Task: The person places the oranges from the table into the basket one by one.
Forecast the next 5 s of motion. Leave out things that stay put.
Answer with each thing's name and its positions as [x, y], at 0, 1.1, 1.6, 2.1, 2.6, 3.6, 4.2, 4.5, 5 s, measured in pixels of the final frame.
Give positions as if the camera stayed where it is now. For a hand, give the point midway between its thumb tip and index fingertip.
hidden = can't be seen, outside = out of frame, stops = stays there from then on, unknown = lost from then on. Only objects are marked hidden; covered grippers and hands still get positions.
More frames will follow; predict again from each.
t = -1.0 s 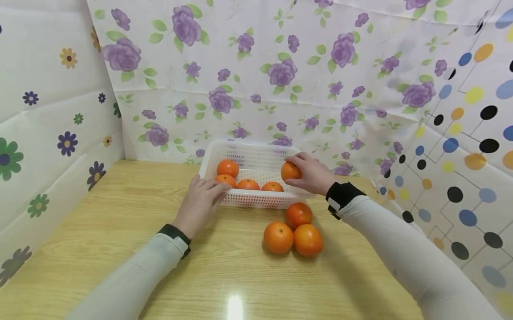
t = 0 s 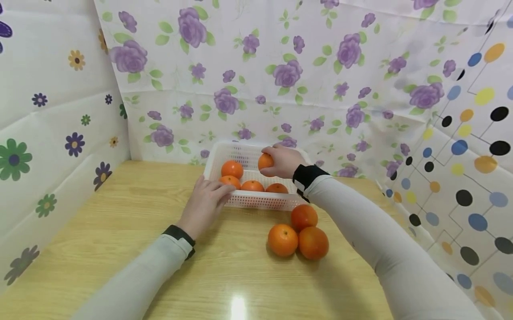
orange: [266, 163] [256, 169] [253, 171] [249, 173] stops
right hand: [259, 162] [248, 166] [244, 170] [242, 171] [242, 172] [246, 163] [251, 164] [251, 166] [260, 174]

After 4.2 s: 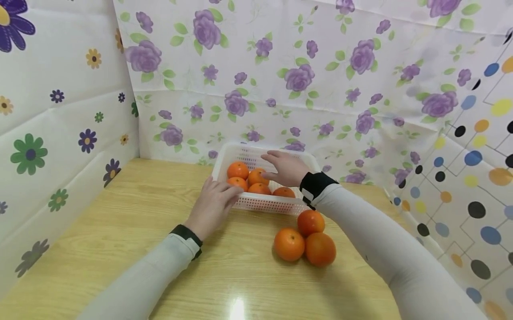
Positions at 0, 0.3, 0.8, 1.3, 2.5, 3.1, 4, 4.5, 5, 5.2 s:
right hand: [259, 166] [260, 169] [269, 176] [278, 193] [312, 240] [312, 247] [308, 249] stops

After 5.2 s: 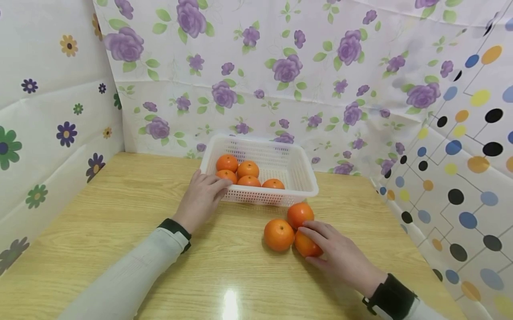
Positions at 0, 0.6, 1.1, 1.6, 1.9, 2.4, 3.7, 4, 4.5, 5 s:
orange: [309, 242] [310, 243] [317, 236] [321, 215] [317, 203] [305, 186] [276, 163] stops
right hand: [298, 243] [301, 245] [307, 239] [312, 218] [308, 205] [296, 188] [267, 161] stops

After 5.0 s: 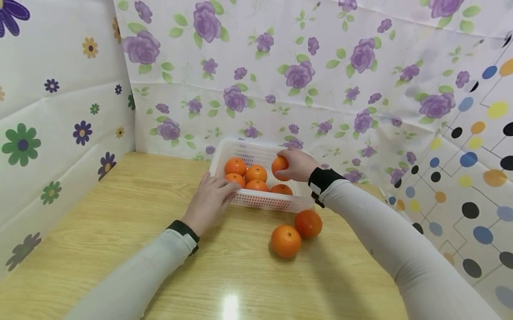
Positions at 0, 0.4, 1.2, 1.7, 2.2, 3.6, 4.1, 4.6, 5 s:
orange: [281, 167] [281, 169] [280, 169] [279, 171] [276, 176] stops

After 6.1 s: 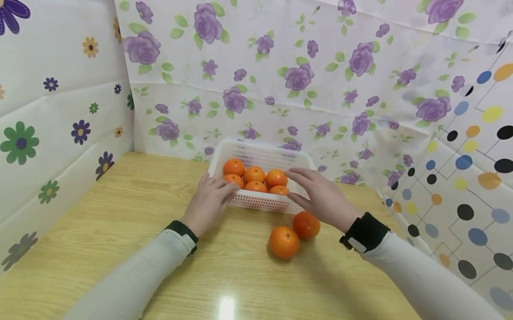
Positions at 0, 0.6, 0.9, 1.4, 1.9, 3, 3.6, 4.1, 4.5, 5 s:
right hand: [282, 185] [284, 205] [279, 218] [272, 237] [273, 243] [272, 246] stops

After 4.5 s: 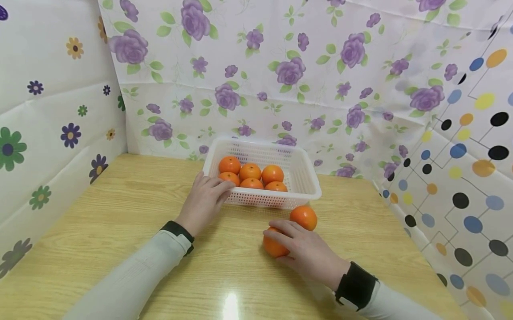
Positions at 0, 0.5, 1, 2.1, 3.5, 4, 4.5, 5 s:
orange: [277, 242] [278, 239] [284, 227] [302, 182] [294, 174] [294, 174] [293, 176] [291, 179]
right hand: [268, 246] [269, 244] [275, 231] [292, 183] [285, 173] [286, 173] [284, 176] [283, 179]

